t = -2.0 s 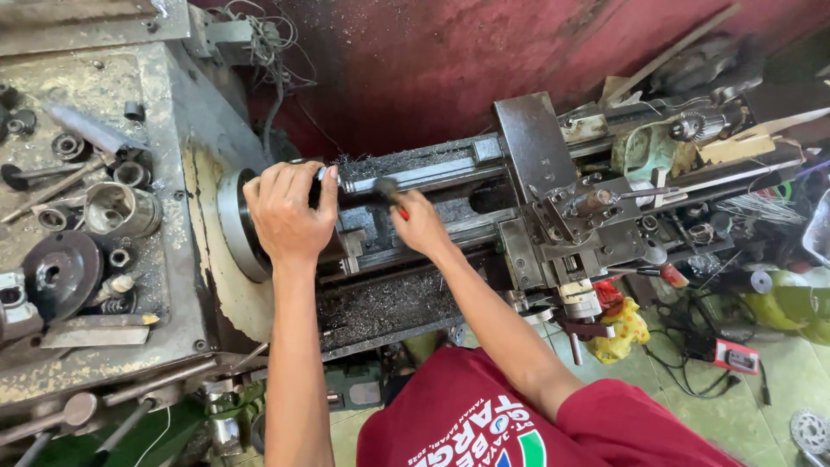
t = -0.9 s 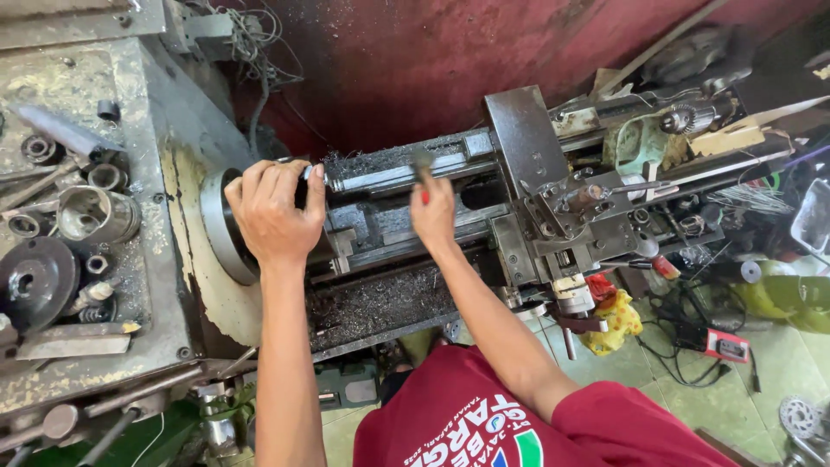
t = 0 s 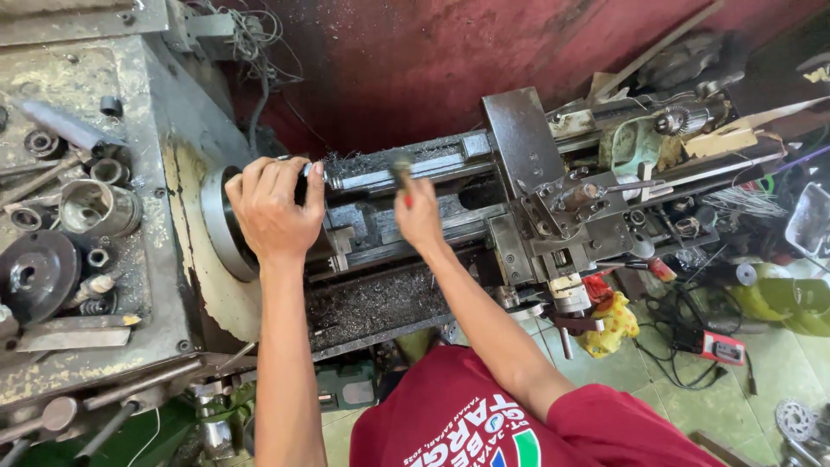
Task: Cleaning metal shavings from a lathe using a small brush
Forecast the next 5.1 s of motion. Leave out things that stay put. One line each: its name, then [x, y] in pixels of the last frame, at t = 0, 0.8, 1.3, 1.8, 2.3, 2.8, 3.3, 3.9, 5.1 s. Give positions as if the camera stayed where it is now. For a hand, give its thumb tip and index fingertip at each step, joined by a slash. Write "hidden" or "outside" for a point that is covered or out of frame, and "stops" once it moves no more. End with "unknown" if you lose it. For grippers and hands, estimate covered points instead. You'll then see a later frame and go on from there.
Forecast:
small red-handled brush: [405, 184] [394, 189] [377, 197] [362, 202] [378, 189] [387, 185] [367, 190] [345, 203] [448, 175]
right hand: [398, 201]/[399, 180] [392, 205]/[389, 190] [373, 216]/[371, 199] [364, 215]/[358, 200] [376, 204]/[372, 185] [379, 202]/[379, 180] [364, 210]/[360, 190] [352, 223]/[340, 206] [442, 187]/[447, 170]

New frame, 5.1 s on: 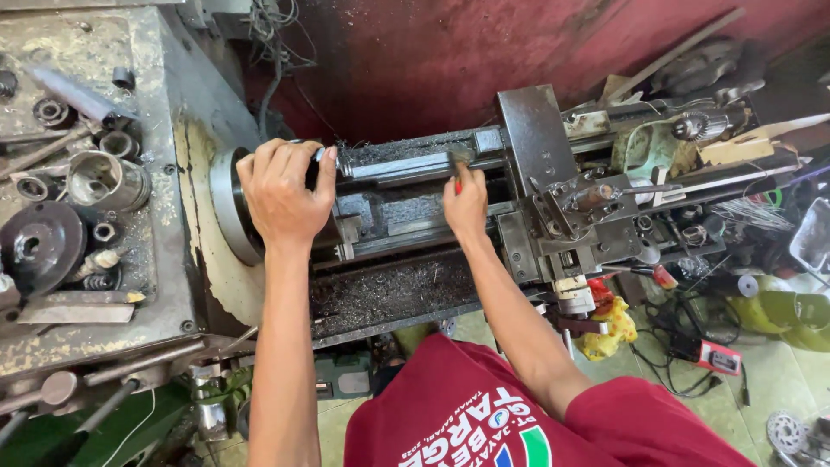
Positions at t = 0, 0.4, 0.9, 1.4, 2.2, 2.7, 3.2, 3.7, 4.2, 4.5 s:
small red-handled brush: [458, 171] [409, 177] [383, 181] [418, 151] [411, 158] [411, 156] [447, 144] [443, 142] [421, 145] [447, 139]
right hand: [452, 183]/[457, 167] [403, 185]/[403, 172] [379, 195]/[379, 184] [411, 150]/[420, 158] [405, 159]/[414, 171] [410, 153]/[420, 160] [452, 132]/[459, 139] [447, 132]/[455, 137] [416, 137]/[418, 143] [449, 138]/[454, 147]

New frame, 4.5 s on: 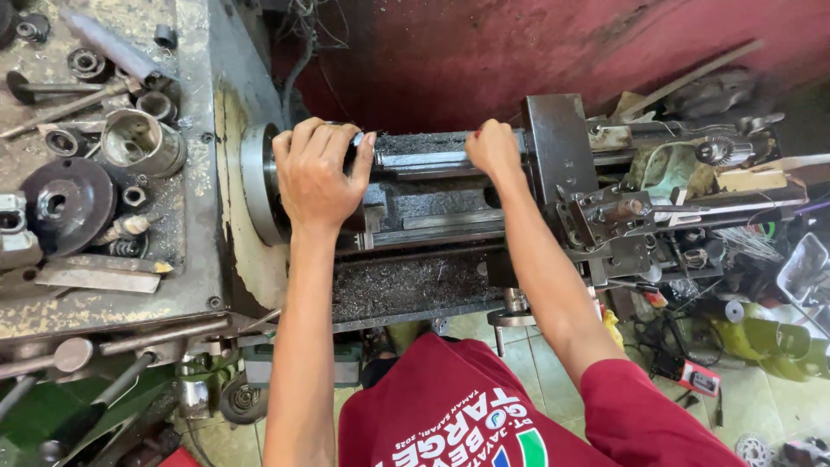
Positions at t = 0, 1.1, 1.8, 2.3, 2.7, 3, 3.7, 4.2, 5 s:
small red-handled brush: [473, 137] [454, 140] [460, 135] [402, 157] [447, 146] [421, 151] [484, 141] [483, 145] [455, 143]
right hand: [476, 136]/[479, 146] [450, 132]/[450, 142] [460, 128]/[462, 139] [396, 154]/[396, 157] [445, 144]/[448, 152] [418, 144]/[417, 148] [487, 137]/[493, 140] [485, 143]/[489, 149] [449, 138]/[454, 148]

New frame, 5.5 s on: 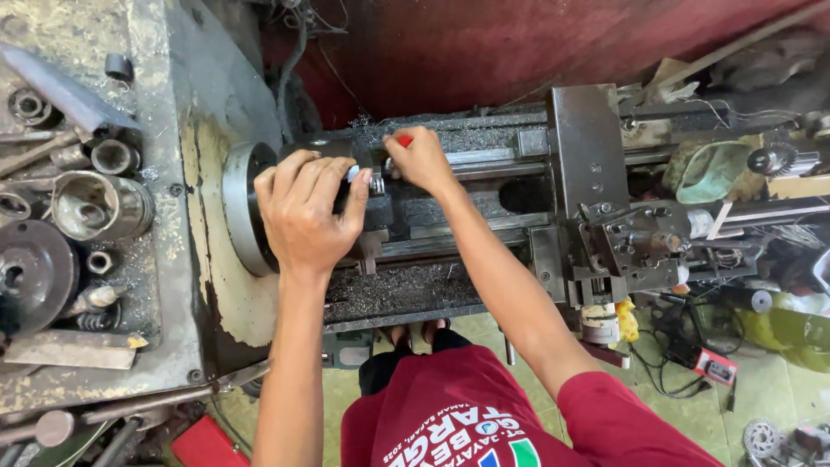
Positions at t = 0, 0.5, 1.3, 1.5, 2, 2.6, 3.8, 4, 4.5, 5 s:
small red-handled brush: [397, 145] [450, 141] [401, 155] [373, 143] [406, 163] [471, 156] [486, 148] [467, 157] [493, 155] [399, 166]
right hand: [383, 144]/[384, 156] [441, 141]/[445, 150] [400, 148]/[394, 154] [365, 137]/[362, 148] [408, 160]/[400, 162] [477, 146]/[470, 149] [483, 144]/[479, 150] [469, 154]/[461, 157] [487, 148]/[487, 156] [387, 165]/[387, 168]

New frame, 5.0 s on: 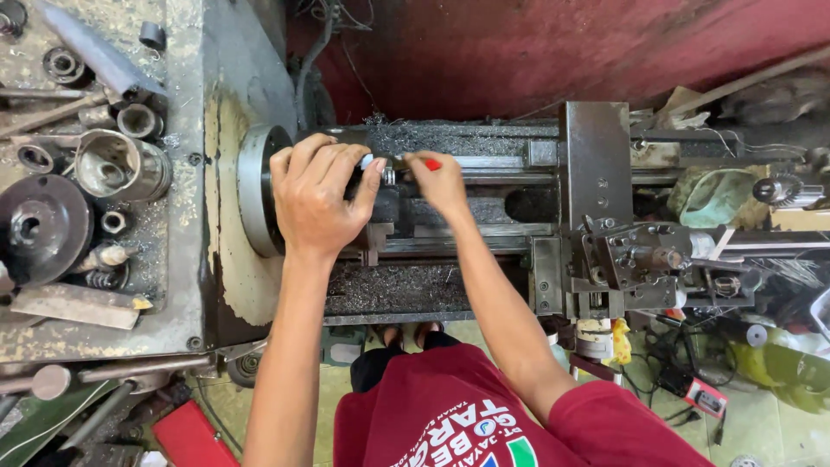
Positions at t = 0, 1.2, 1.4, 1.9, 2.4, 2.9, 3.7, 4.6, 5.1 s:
small red-handled brush: [411, 162] [421, 166] [417, 157] [406, 158] [502, 167] [473, 162] [488, 168] [519, 174] [449, 162]
right hand: [400, 159]/[399, 163] [423, 163]/[417, 167] [412, 153]/[407, 159] [397, 153]/[393, 157] [510, 162]/[503, 164] [474, 158]/[470, 158] [490, 167]/[488, 165] [528, 177]/[523, 169] [450, 165]/[448, 159]

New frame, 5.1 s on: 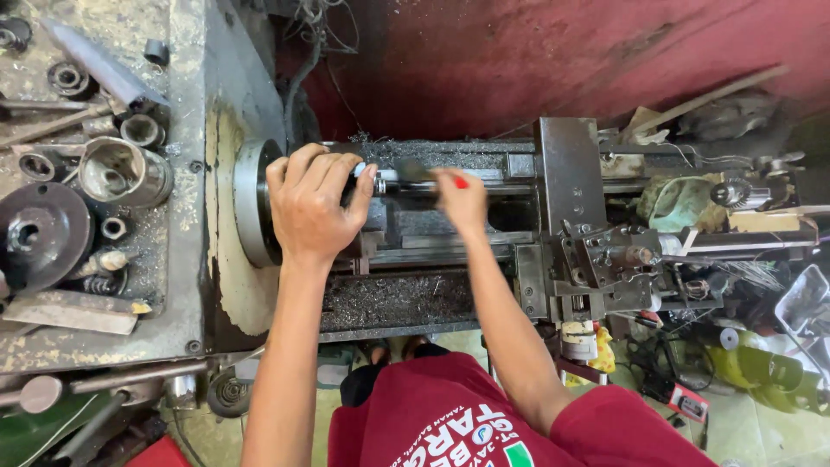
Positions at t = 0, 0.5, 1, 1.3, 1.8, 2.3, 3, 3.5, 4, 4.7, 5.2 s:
small red-handled brush: [434, 175] [408, 187] [476, 180] [403, 184] [421, 185] [487, 182] [479, 200] [495, 201] [444, 200] [473, 203] [481, 196]
right hand: [436, 177]/[433, 173] [404, 185]/[397, 186] [471, 176]/[468, 180] [397, 185]/[393, 184] [415, 183]/[413, 184] [481, 179]/[478, 182] [472, 201]/[471, 199] [489, 201]/[491, 197] [437, 200]/[435, 198] [469, 205]/[471, 199] [474, 199]/[477, 193]

